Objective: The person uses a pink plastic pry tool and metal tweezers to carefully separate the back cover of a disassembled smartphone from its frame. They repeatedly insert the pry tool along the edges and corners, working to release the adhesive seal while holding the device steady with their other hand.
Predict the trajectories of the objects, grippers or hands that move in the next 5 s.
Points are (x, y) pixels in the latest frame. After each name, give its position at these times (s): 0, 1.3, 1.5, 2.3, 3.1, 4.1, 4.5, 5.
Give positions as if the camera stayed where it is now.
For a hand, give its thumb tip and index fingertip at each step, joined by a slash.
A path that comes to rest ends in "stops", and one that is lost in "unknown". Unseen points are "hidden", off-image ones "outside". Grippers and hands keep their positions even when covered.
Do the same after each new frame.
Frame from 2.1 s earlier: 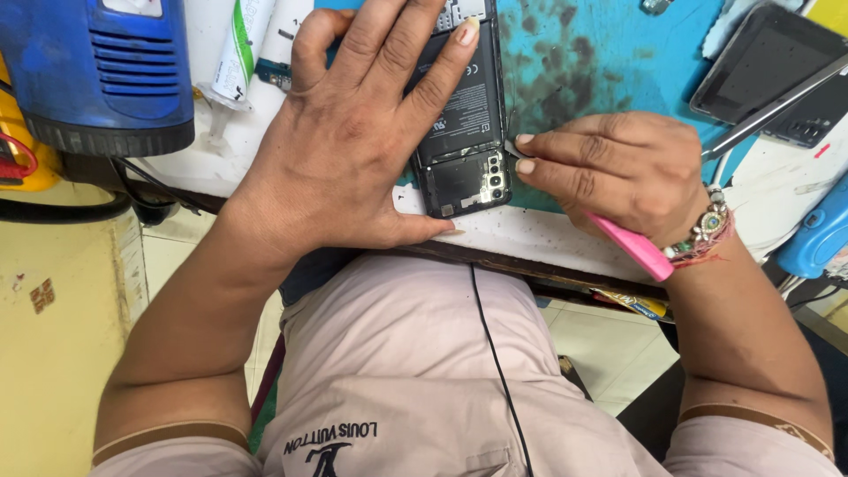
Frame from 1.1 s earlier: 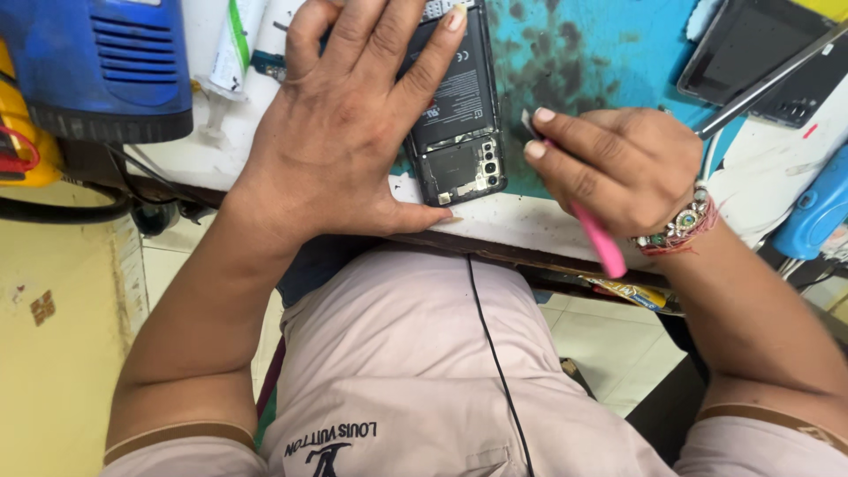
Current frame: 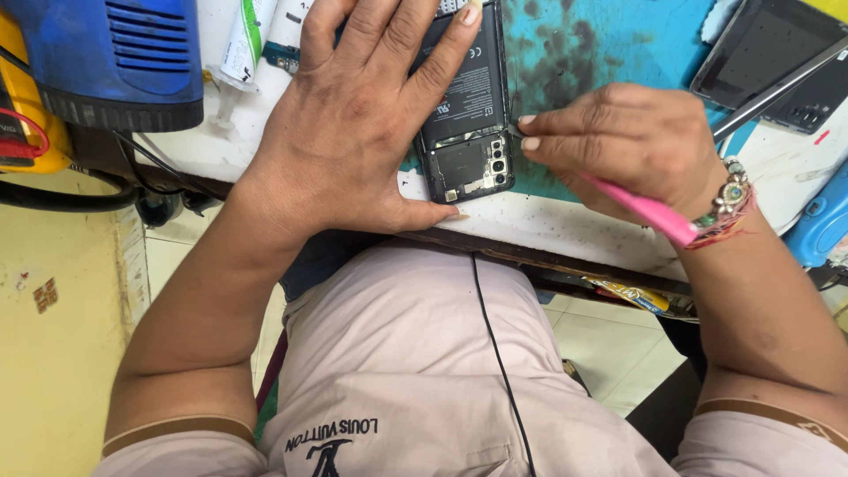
pink blade pry tool: (607, 188) (641, 181) (696, 184) (659, 60) stops
metal tweezers: (782, 87) (782, 87) (782, 87) (762, 170) (597, 191) (595, 195) (600, 187) (567, 215)
left hand: (454, 209)/(465, 11) (487, 227)/(436, 28) (489, 231)/(429, 31) (479, 208)/(503, 58) (496, 187)/(499, 135) stops
right hand: (545, 151)/(530, 143) (560, 140)/(570, 127) (611, 145)/(603, 155) (724, 164)/(727, 149) (533, 150)/(552, 133) (534, 146)/(543, 132) (535, 145)/(543, 130) (520, 156)/(516, 144)

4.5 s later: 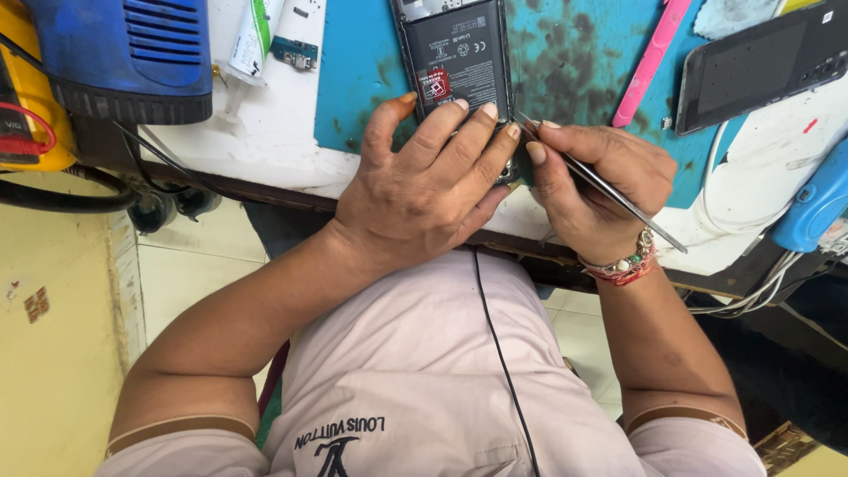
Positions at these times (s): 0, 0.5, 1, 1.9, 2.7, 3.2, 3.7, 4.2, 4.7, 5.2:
metal tweezers: (602, 183) (570, 210) (576, 209) (638, 146) (673, 76) (609, 47) (596, 41) (655, 51) (681, 81) (658, 69)
left hand: (497, 185)/(501, 130) (495, 186)/(498, 128) (496, 188)/(501, 129) (501, 190)/(502, 131) (503, 191)/(506, 139) (503, 188)/(506, 136) (504, 192)/(486, 156) (504, 193)/(478, 163) stops
right hand: (537, 142)/(545, 127) (522, 152)/(519, 140) (538, 143)/(540, 138) (545, 120)/(554, 119) (557, 99)/(567, 114) (543, 84)/(550, 87) (545, 97)/(544, 93) (569, 80)/(576, 89) (555, 106)/(565, 111) (555, 97)/(561, 96)

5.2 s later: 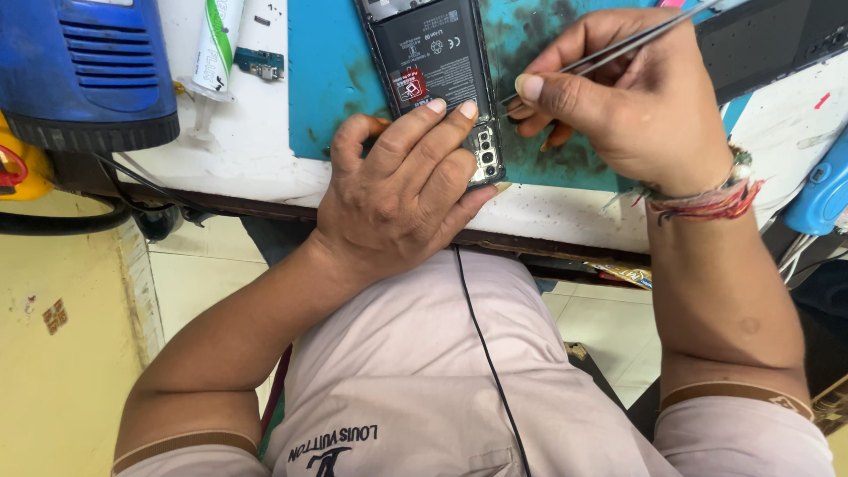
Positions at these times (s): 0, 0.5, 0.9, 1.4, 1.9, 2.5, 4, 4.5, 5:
opened black smartphone with exposed battery: (432, 76) (433, 77) (427, 73) (417, 76) (424, 78) (422, 91) (416, 90) stops
pink blade pry tool: (670, 4) (670, 4) (670, 4) (670, 4) (690, 121) (598, 168) (587, 165) (548, 203) (541, 211)
metal tweezers: (623, 46) (632, 47) (674, 98) (679, 69) (684, 42) stops
left hand: (486, 189)/(456, 162) (485, 188)/(456, 159) (479, 187)/(469, 144) (472, 198)/(405, 52) (453, 208)/outside (455, 209)/(375, 4) (460, 207)/(370, 9) (459, 200)/(363, 11) (462, 197)/(367, 13)
right hand: (525, 84)/(534, 82) (546, 68)/(553, 81) (580, 81)/(568, 113) (642, 16)/(671, 33) (588, 87)/(598, 83) (519, 130)/(520, 97) (525, 127)/(525, 107) (506, 144)/(507, 126) (504, 144)/(508, 128)

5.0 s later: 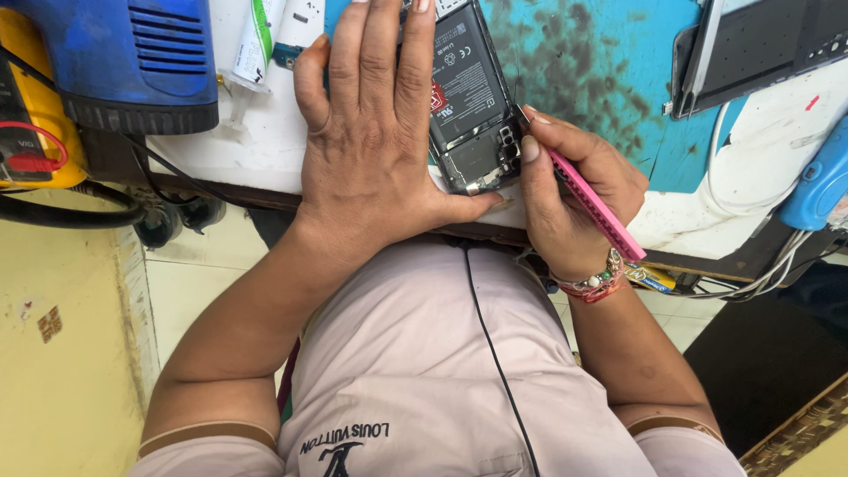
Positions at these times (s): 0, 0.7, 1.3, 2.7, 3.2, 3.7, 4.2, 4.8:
pink blade pry tool: (583, 188) (523, 215) (602, 186) (519, 197) (593, 170) (552, 157) (616, 89) (643, 92)
left hand: (484, 190)/(415, 5) (479, 185)/(415, 7) (491, 214)/(396, 20) (488, 205)/(388, 42) (482, 214)/(391, 44) (488, 212)/(389, 44) stops
right hand: (531, 138)/(536, 122) (506, 158)/(509, 130) (545, 143)/(559, 122) (508, 145)/(499, 130) (538, 108)/(556, 83) (511, 96)/(527, 73) (602, 31)/(625, 16) (613, 47)/(637, 46)

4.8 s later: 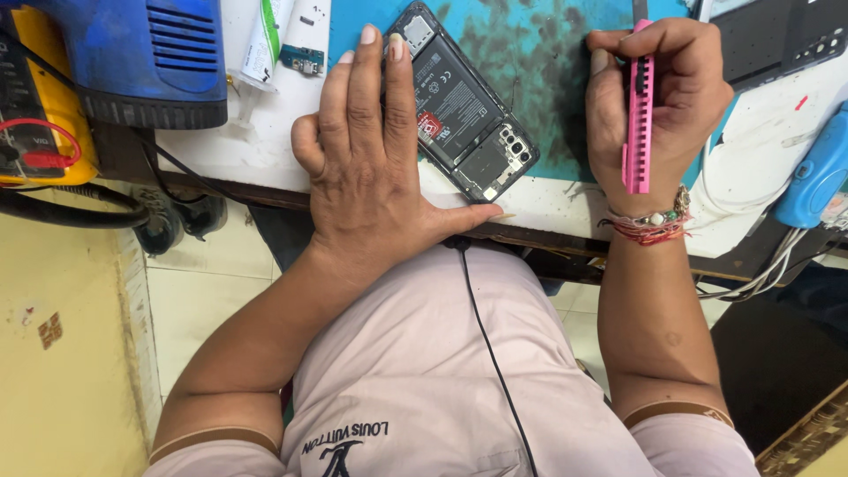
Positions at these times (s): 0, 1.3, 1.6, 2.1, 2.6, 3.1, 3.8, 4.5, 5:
opened black smartphone with exposed battery: (449, 101) (456, 94) (457, 91) stops
pink blade pry tool: (640, 95) (621, 147) (623, 146) (618, 148) (615, 148) (614, 147) (609, 151) (601, 151) (586, 170)
left hand: (493, 213)/(392, 54) (490, 212)/(404, 42) (487, 210)/(406, 39) stops
right hand: (611, 51)/(633, 51) (553, 118)/(556, 86) (547, 115)/(550, 100) (544, 116)/(545, 104) (544, 113)/(546, 101) (546, 112)/(546, 103) (539, 113)/(545, 103) (533, 111)/(541, 91) (529, 114)/(531, 97)

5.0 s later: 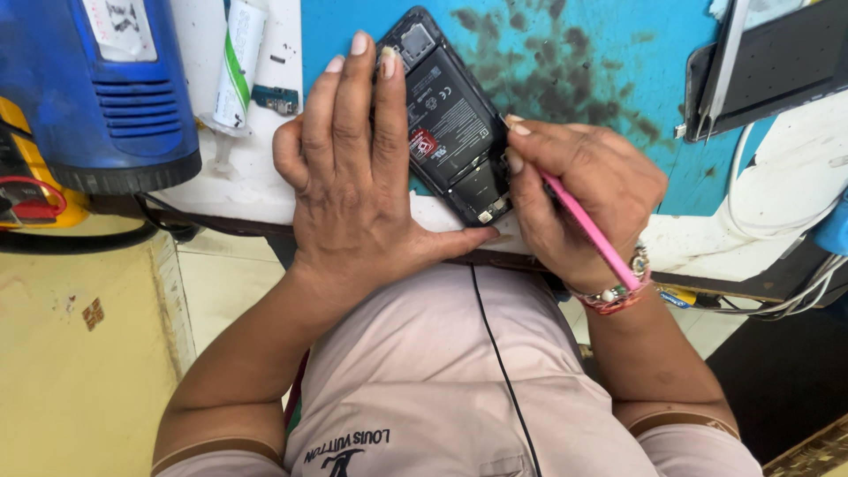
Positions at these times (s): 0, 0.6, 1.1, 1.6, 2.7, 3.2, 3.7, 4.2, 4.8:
opened black smartphone with exposed battery: (444, 113) (441, 117) (442, 116) (444, 119) (452, 133) stops
pink blade pry tool: (579, 215) (646, 90) (616, 176) (633, 143) (607, 204) (611, 207) (601, 209) stops
left hand: (481, 236)/(385, 67) (484, 245)/(386, 70) (479, 240)/(385, 68) (478, 248)/(385, 70) (464, 257)/(406, 50) (458, 255)/(409, 52) (457, 253)/(408, 50) (458, 246)/(408, 49) (457, 255)/(408, 52)
right hand: (519, 148)/(519, 134) (540, 97)/(531, 87) (526, 133)/(528, 121) (530, 127)/(527, 114) (532, 152)/(539, 149) stops

